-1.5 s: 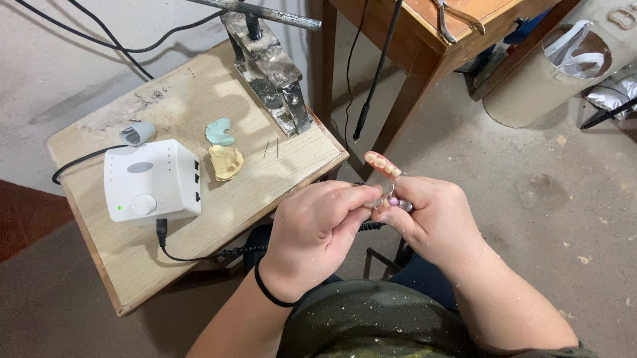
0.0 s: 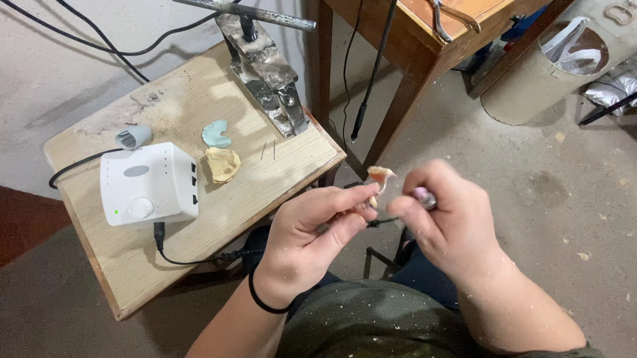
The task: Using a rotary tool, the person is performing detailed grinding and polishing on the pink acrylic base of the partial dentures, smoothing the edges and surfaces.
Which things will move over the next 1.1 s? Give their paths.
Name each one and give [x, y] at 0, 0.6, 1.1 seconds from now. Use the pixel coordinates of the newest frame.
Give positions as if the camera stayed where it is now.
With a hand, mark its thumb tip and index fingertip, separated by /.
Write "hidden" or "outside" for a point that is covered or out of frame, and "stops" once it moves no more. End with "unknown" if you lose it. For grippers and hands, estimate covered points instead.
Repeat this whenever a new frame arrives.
rotary handpiece with pink grinding bit: [426, 199] [403, 203] [401, 204]
right hand: [393, 197]/[411, 199] [376, 210]/[404, 212] [374, 208]/[401, 212]

